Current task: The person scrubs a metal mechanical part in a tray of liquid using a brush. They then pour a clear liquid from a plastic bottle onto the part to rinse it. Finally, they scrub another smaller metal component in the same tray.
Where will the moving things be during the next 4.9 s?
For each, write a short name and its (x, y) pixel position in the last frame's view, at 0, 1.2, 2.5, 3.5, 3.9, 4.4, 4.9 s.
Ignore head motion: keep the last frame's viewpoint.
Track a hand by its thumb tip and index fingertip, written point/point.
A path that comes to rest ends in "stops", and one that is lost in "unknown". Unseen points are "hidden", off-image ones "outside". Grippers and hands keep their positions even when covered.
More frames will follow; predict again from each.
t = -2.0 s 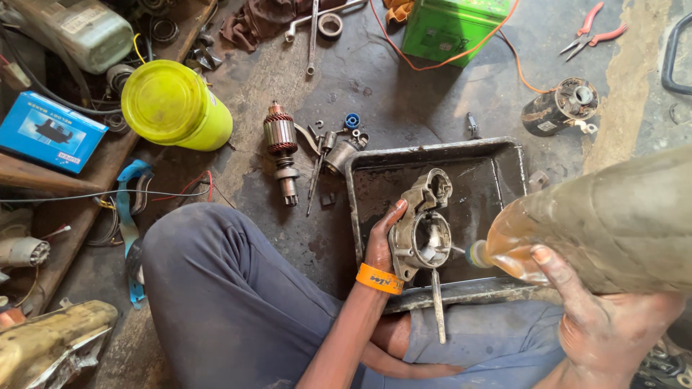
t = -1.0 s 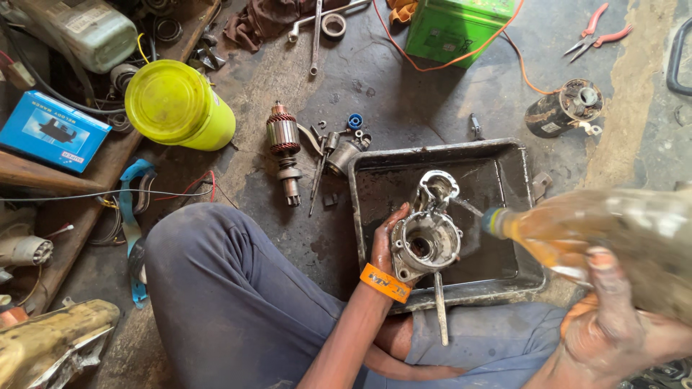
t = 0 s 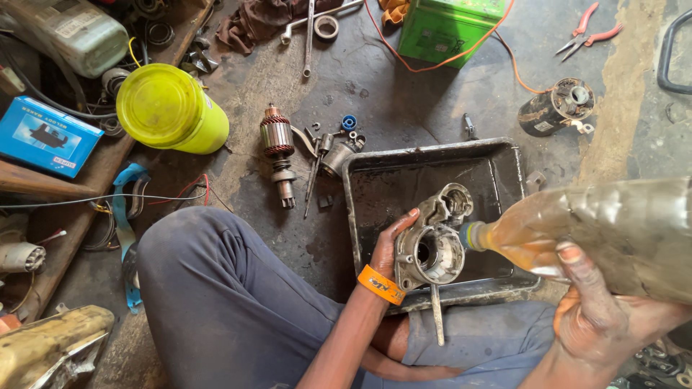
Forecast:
silver cast metal housing: (434, 240) (438, 244) (432, 238) outside (428, 217) (441, 222) (442, 225)
clear plastic bottle with blue cap: (600, 238) (647, 219) (656, 212) outside outside (659, 269) (660, 262)
left hand: (414, 212)/(435, 216) (421, 213)/(441, 217) (409, 208)/(430, 212) (637, 363)/outside (399, 192)/(436, 197) (408, 189)/(444, 196) (414, 194)/(449, 207)
right hand: (570, 245)/(667, 226) (608, 225)/outside (580, 235)/(657, 201) outside/(684, 230) outside (640, 280)/outside (610, 267)/(663, 242)

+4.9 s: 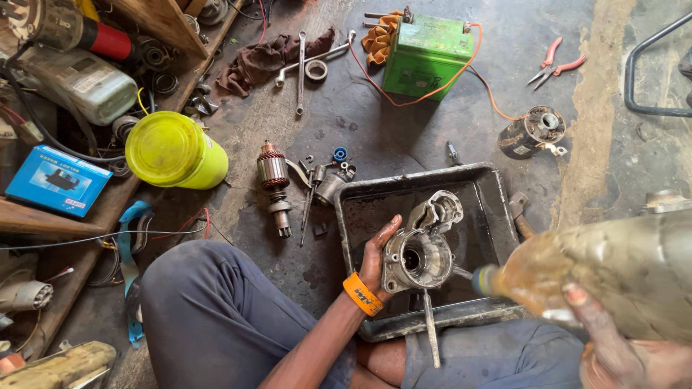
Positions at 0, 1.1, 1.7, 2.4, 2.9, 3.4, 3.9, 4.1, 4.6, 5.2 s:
silver cast metal housing: (422, 246) (425, 250) (428, 252) (430, 256) (431, 261) (435, 265) (434, 269) (434, 268) (429, 254) (422, 240)
clear plastic bottle with blue cap: (605, 272) (601, 249) (600, 240) (601, 241) (602, 236) (604, 235) (605, 234) (596, 234) (572, 243) (568, 263)
left hand: (394, 218)/(428, 229) (405, 224)/(424, 227) (406, 224)/(427, 232) (408, 227)/(431, 234) (414, 229)/(433, 240) (416, 233)/(439, 243) (416, 236)/(438, 248) (415, 232)/(438, 246) (411, 228)/(437, 236) (421, 239)/(430, 235)
right hand: (564, 279)/(607, 254) (559, 268)/(605, 249) (560, 252)/(628, 225) (570, 251)/(624, 231) (570, 241)/(629, 226) (584, 243)/(648, 229) (582, 242)/(650, 224) (571, 245)/(645, 221) (543, 261)/(607, 218) (553, 275)/(594, 247)

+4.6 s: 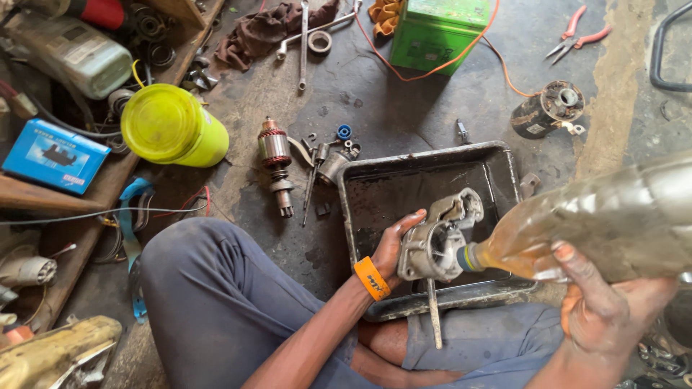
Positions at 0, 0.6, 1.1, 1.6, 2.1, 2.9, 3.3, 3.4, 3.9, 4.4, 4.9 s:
silver cast metal housing: (437, 238) (429, 223) (416, 222) (409, 220) (411, 218) (426, 222) (432, 224) (438, 225) (474, 275) (428, 252) (397, 232)
clear plastic bottle with blue cap: (595, 229) (588, 250) (578, 250) (573, 244) (588, 240) (615, 263) (620, 275) (635, 247) (659, 255) (683, 274) (651, 260)
left hand: (419, 210)/(445, 220) (429, 222)/(437, 218) (406, 201)/(409, 213) (395, 197)/(406, 208) (403, 202)/(399, 217) (405, 201)/(425, 203) (420, 211)/(431, 207) (431, 220)/(436, 206) (443, 297)/(478, 248) (418, 270)/(425, 236) (383, 220)/(386, 208)
right hand: (563, 247)/(635, 204) (572, 262)/(617, 234) (553, 261)/(594, 237) (540, 268)/(563, 248) (591, 266)/(589, 248) (638, 288)/(618, 273) (633, 298)/(627, 266) (646, 291)/(668, 255) (686, 270)/(650, 235) (671, 278)/outside outside

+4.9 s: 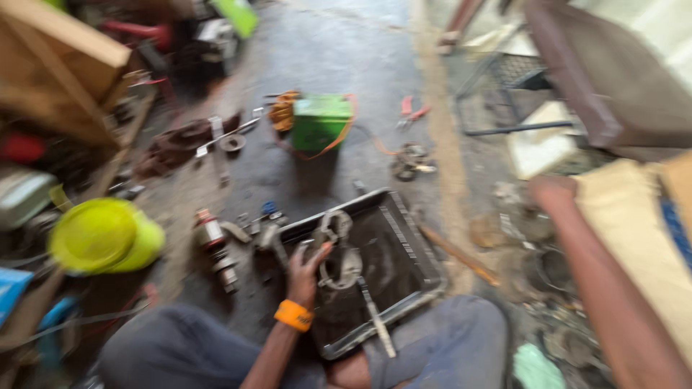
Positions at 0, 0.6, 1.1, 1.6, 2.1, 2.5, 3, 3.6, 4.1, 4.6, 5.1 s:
silver cast metal housing: (338, 253) (335, 259) (349, 257) (364, 261) (294, 177) (260, 176) (251, 176) stops
left hand: (326, 246)/(326, 239) (316, 244)/(338, 241) (355, 278)/(340, 245) (354, 284)/(354, 249) (288, 197)/(294, 172) (248, 185)/(266, 155) (259, 212)/(260, 194) (283, 225)/(283, 216) (288, 239)/(289, 225) (240, 180)/(225, 159) (179, 142)/(173, 138)
right hand: (532, 213)/(542, 199) (506, 195)/(521, 174) (398, 280)/(394, 270) (395, 278)/(392, 266) (393, 273)/(391, 261) (391, 274)/(389, 262) (391, 276)/(388, 265) (392, 282)/(392, 273) (394, 275)/(393, 269) (403, 258)/(402, 251) (429, 175)/(439, 166)

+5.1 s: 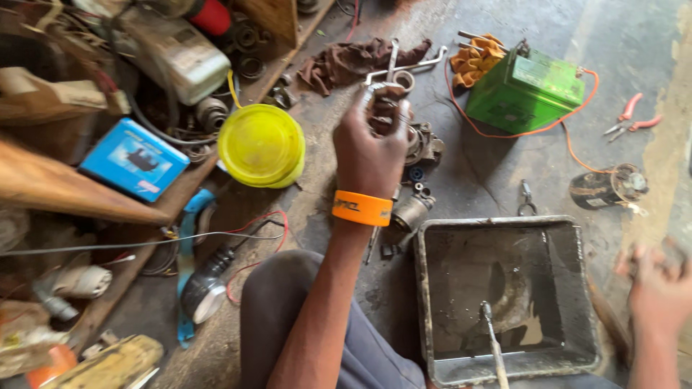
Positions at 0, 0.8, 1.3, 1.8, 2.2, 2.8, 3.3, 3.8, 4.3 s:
black cylindrical motor body: (608, 187) (621, 199) (687, 249) (494, 309) (491, 311) (493, 293) (481, 283) (472, 271) (471, 273)
dirty white toothbrush: (495, 348) (495, 348) (495, 348) (495, 348) (495, 348) (475, 327) (482, 317) stops
left hand: (404, 105)/(397, 96) (420, 96)/(416, 88) (404, 92)/(403, 89) (405, 119)/(382, 104) (449, 154)/(437, 146) (491, 329)/(529, 269) (502, 328)/(520, 266) (467, 302)/(509, 261) (462, 306)/(507, 265)
right hand: (641, 254)/(662, 248) (604, 198)/(651, 178) (674, 266)/outside (490, 338)/(518, 284) (483, 344)/(506, 291) (469, 338)/(485, 317) (476, 326)/(483, 311) (486, 320)/(491, 303) (488, 323)/(494, 302)

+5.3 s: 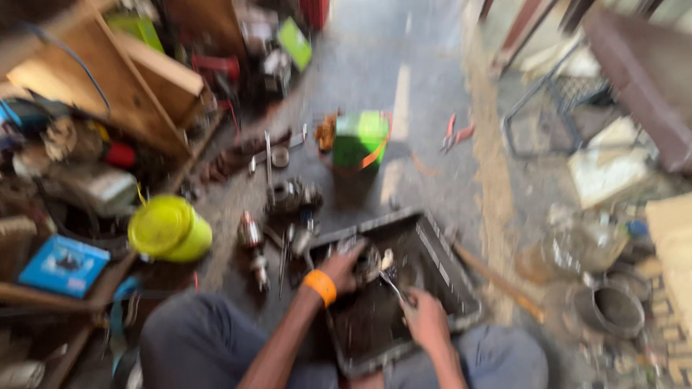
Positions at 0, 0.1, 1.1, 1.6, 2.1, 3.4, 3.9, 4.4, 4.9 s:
left hand: (359, 279)/(365, 240) (363, 282)/(366, 240) (370, 283)/(368, 238) (381, 280)/(353, 237) (375, 285)/(367, 241) (371, 286)/(353, 236) (359, 279)/(376, 233) (374, 282)/(354, 238) (376, 287)/(352, 238)
right hand: (403, 301)/(408, 291) (401, 306)/(402, 295) (388, 292)/(382, 282) (388, 291)/(381, 282) (389, 294)/(382, 283) (394, 299)/(394, 291) (391, 295)/(385, 283) (382, 294)/(376, 283) (385, 294)/(380, 281)

